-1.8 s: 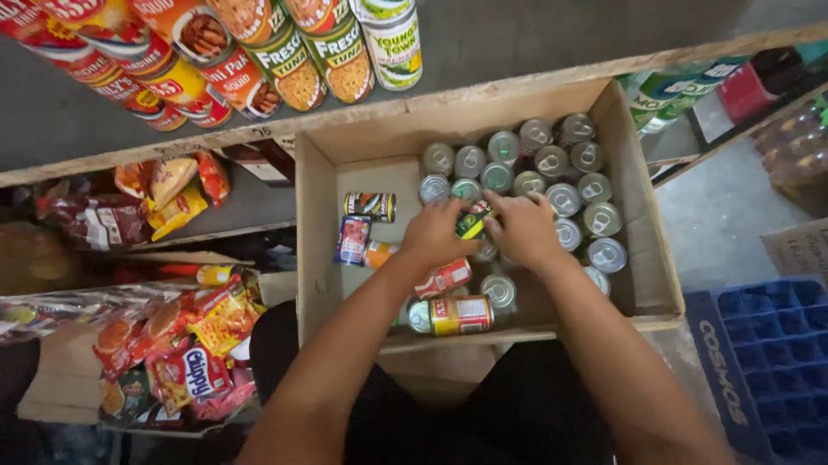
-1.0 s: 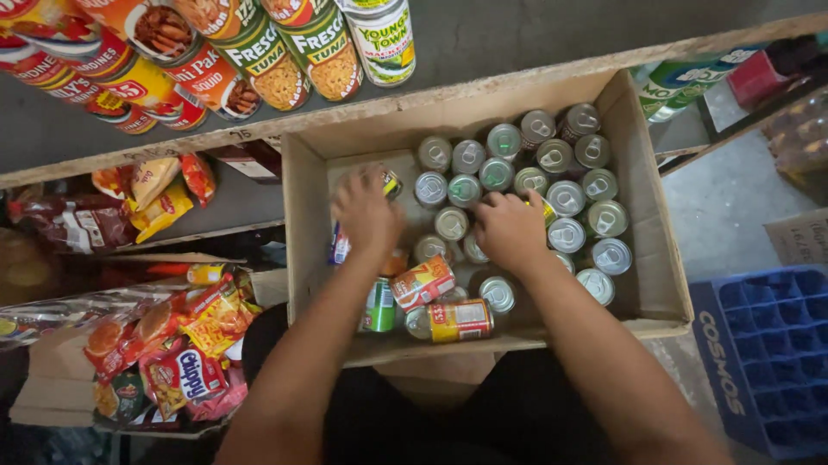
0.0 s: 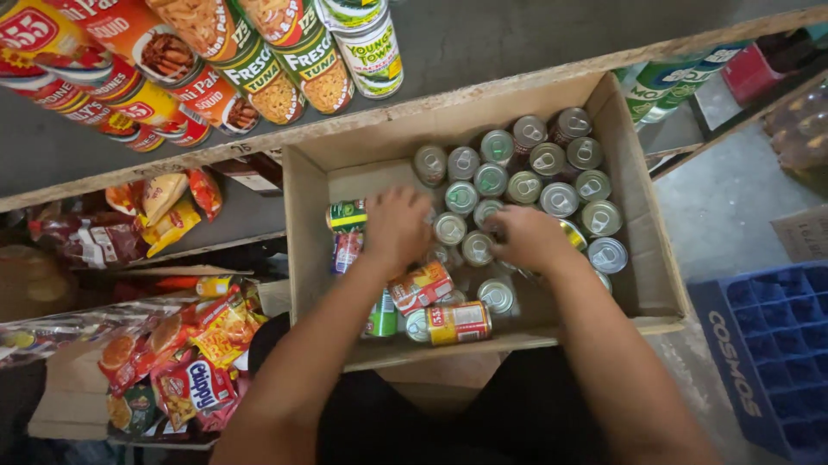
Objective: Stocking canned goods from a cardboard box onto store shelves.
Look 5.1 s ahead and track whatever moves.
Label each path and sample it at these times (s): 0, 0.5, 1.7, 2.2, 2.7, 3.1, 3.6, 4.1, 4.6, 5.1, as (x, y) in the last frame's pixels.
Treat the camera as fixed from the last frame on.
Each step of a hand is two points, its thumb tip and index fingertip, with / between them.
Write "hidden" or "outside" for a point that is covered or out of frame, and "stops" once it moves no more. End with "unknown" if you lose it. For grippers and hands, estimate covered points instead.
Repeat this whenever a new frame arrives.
yellow and orange can: (449, 229) (454, 229) (385, 209) (453, 86) (454, 31) (456, 43) (457, 47) (459, 48) (429, 25) (416, 15)
yellow and orange can: (479, 248) hidden (459, 233) (533, 139) (578, 17) outside outside outside outside outside
black and yellow can: (568, 234) (459, 263) stops
left hand: (420, 224)/(419, 203) (467, 245)/(446, 218) (351, 179)/(388, 185) (484, 96)/(445, 36) (480, 55)/outside (476, 73)/outside (475, 74)/(424, 1) (468, 74)/outside (459, 83)/(447, 25) (443, 86)/(444, 31)
right hand: (496, 247)/(492, 225) (481, 253)/(474, 233) (469, 244)/(474, 197) (549, 126)/(568, 73) (596, 8)/outside outside outside (461, 67)/(467, 36) (435, 36)/(453, 4) (444, 57)/(434, 21)

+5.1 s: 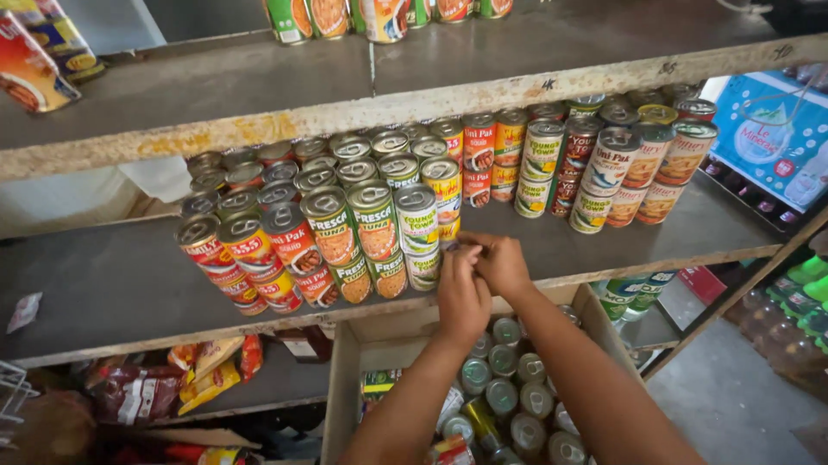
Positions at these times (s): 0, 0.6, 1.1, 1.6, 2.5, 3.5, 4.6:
red and yellow 555 sardines can: (450, 452) (450, 452) (450, 452) hidden hidden (501, 375) (558, 289)
red and yellow 555 sardines can: outside outside outside outside outside outside (487, 288)
white Young's Town can: (452, 404) (452, 404) (452, 404) (452, 404) (470, 383) (466, 408) (466, 408)
left hand: (474, 276)/(475, 247) (474, 274)/(479, 244) (481, 345)/(486, 322) outside/(487, 444) (463, 404)/(466, 390) (495, 443)/(461, 381) (502, 296)/(475, 253)
right hand: (470, 256)/(463, 235) (477, 252)/(468, 240) (508, 319)/(502, 308) (519, 391)/(511, 376) (514, 396)/(506, 385) (499, 409)/(496, 369) (527, 311)/(541, 285)

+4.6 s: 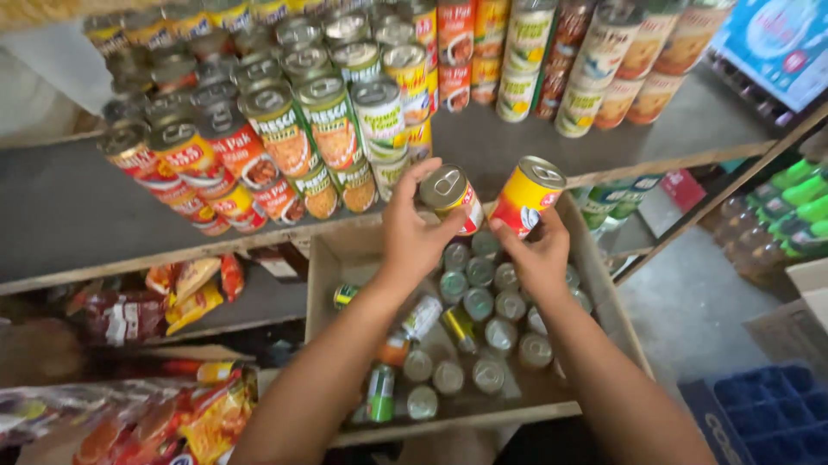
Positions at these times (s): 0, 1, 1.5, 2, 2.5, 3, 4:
red and yellow 555 sardines can: (527, 198) (521, 146) (519, 148) (549, 116) (476, 112) (470, 116) (430, 111)
red and yellow 555 sardines can: (453, 200) (476, 150) (468, 159) (474, 163) (464, 175) (466, 174) (435, 171)
left hand: (467, 208)/(439, 162) (482, 171)/(470, 126) (486, 184)/(441, 128) (487, 188)/(455, 141) (488, 192)/(456, 155) (480, 190)/(444, 138) (435, 223)/(427, 195)
right hand: (495, 225)/(511, 196) (492, 178)/(531, 149) (492, 180)/(531, 147) (510, 143)/(538, 116) (452, 146)/(488, 101) (460, 166)/(479, 124) (429, 161)/(450, 133)

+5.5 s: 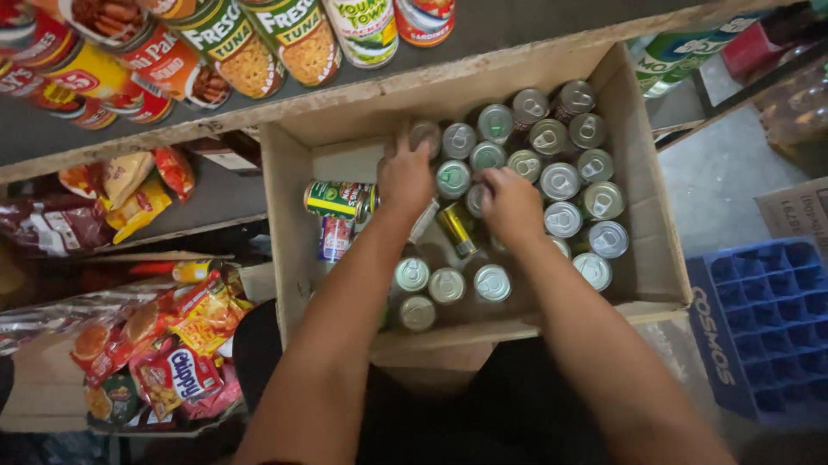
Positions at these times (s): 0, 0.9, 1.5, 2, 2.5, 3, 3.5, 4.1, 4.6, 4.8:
white Young's Town can: (424, 220) (424, 220) (424, 220) (424, 220) (419, 219) (400, 218) (481, 160) (501, 156) (594, 109) (641, 18)
white Young's Town can: (458, 141) (458, 141) (458, 141) (458, 141) (458, 141) (458, 141) (458, 141) (430, 166) (481, 86) outside
white and brown can with green lid: (452, 178) (456, 188) (453, 179) (471, 164) (467, 172) (445, 255) stops
light green can: (423, 139) (377, 184) stops
left hand: (428, 164)/(427, 136) (449, 210)/(456, 183) (455, 179)/(435, 157) (430, 302)/(423, 254) (422, 244)/(397, 222) (415, 232)/(396, 201) (432, 161)/(432, 127) (447, 177)/(420, 145) (491, 116)/(465, 61) (521, 35)/outside
right hand: (482, 188)/(480, 178) (496, 194)/(491, 179) (447, 216)/(463, 157) (458, 195)/(484, 161) (458, 203)/(482, 164) (455, 268)/(467, 235) (457, 190)/(478, 152) (472, 170)/(500, 149) (551, 114)/(592, 79) (600, 23)/outside

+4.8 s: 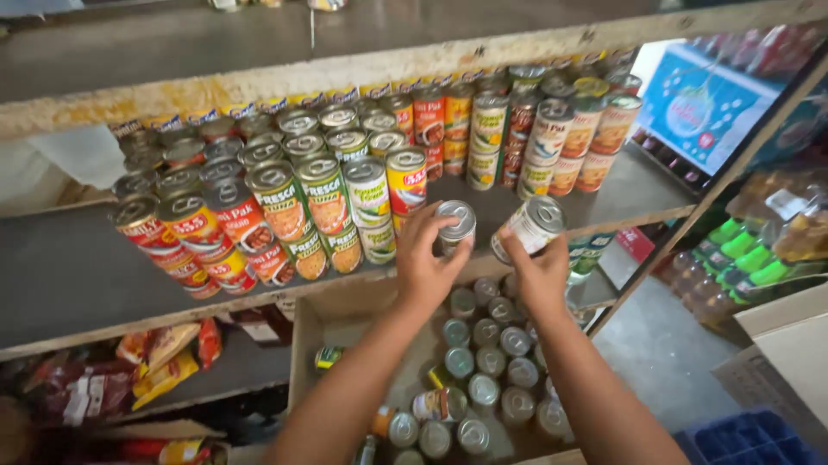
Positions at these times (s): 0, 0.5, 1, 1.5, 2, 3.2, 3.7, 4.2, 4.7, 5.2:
white Young's Town can: (528, 229) (517, 198) (502, 211) (512, 170) (502, 172) (510, 177) (490, 175) (481, 176) (454, 158) (419, 141)
white Young's Town can: (453, 226) (469, 213) (464, 216) (468, 217) (466, 215) (470, 217) (477, 224) (476, 226) (452, 205) (429, 187)
left hand: (467, 239)/(450, 219) (476, 237)/(468, 200) (468, 241)/(436, 200) (476, 240)/(447, 206) (490, 241)/(440, 200) (491, 241)/(446, 204) (480, 243)/(454, 201) (480, 244)/(455, 206) (469, 241)/(463, 235) (471, 246)/(456, 225)
right hand: (507, 232)/(529, 213) (492, 210)/(524, 192) (492, 236)/(513, 195) (492, 186)/(525, 157) (480, 191)/(510, 160) (514, 186)/(514, 156) (498, 191)/(488, 148) (485, 211)/(475, 178) (452, 209)/(456, 180) (426, 190)/(434, 160)

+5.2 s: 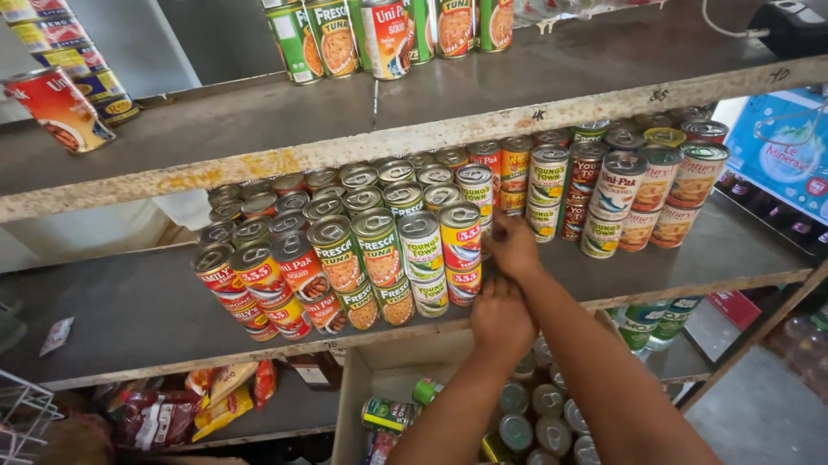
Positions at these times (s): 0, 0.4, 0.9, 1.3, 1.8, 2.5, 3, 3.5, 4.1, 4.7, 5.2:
white and brown can with green lid: outside outside outside outside outside (474, 455) (474, 452) (474, 452) (474, 452) (474, 452) hidden
orange and red can: hidden hidden hidden outside outside outside outside (485, 428) (504, 421) (508, 455) outside
yellowish can with pull-tab lid: outside outside outside outside outside outside outside outside outside (464, 462) (471, 449)
left hand: (527, 301)/(511, 277) (530, 301)/(517, 280) (528, 304)/(524, 297) (505, 381)/(514, 357) outside (465, 462)/(455, 456) outside/(474, 462) (495, 420)/(476, 401) outside/(484, 463) outside/(453, 440) (488, 460)/(468, 420)
right hand: (481, 240)/(490, 210) (483, 234)/(488, 226) (518, 250)/(519, 247) (529, 368)/(523, 358) outside (489, 464)/(498, 426) (499, 452)/(498, 437) outside/(475, 425) (503, 436)/(523, 407) outside outside

